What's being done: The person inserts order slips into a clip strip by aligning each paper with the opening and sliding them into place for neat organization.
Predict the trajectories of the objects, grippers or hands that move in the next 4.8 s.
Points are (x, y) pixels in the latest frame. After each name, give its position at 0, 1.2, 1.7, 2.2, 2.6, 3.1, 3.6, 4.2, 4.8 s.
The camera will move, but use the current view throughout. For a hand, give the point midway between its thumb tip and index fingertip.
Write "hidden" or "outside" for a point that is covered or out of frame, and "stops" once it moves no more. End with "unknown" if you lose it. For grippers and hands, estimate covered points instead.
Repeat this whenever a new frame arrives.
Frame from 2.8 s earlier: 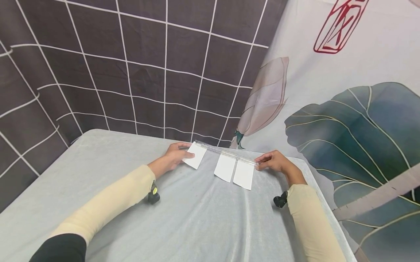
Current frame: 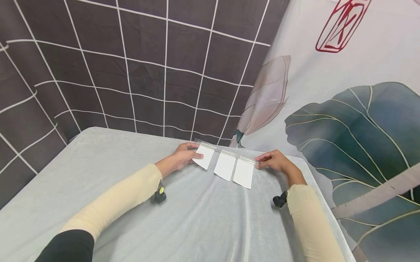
clear clip strip with order slips: (227, 151) (227, 152) (226, 151) (227, 152) (227, 152) (225, 151) (220, 149) (210, 145) (205, 145)
white paper order slip: (203, 156) (207, 158) (205, 159) (206, 159) (207, 162) (206, 164) (201, 161) (190, 158) (185, 158)
left hand: (203, 152) (205, 152) (196, 142) (198, 142) (198, 146) (196, 146) (190, 143) (180, 141) (175, 142)
right hand: (259, 165) (259, 165) (259, 165) (258, 164) (260, 163) (260, 160) (255, 155) (244, 150) (238, 151)

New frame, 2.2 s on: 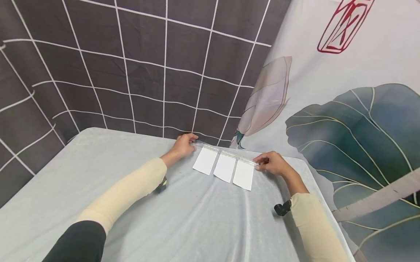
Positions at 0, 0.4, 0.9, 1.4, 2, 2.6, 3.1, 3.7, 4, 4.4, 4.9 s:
clear clip strip with order slips: (226, 153) (227, 153) (225, 152) (220, 150) (210, 146) (205, 147) stops
white paper order slip: (205, 160) (206, 163) (205, 165) (200, 162) (189, 159) (184, 159) stops
left hand: (198, 143) (198, 147) (196, 147) (190, 144) (179, 142) (174, 143) (174, 145) (173, 144) (172, 144) (166, 149) (162, 152)
right hand: (258, 166) (260, 165) (260, 161) (255, 156) (244, 152) (238, 153) (237, 155) (238, 156) (239, 156) (243, 159) (245, 162)

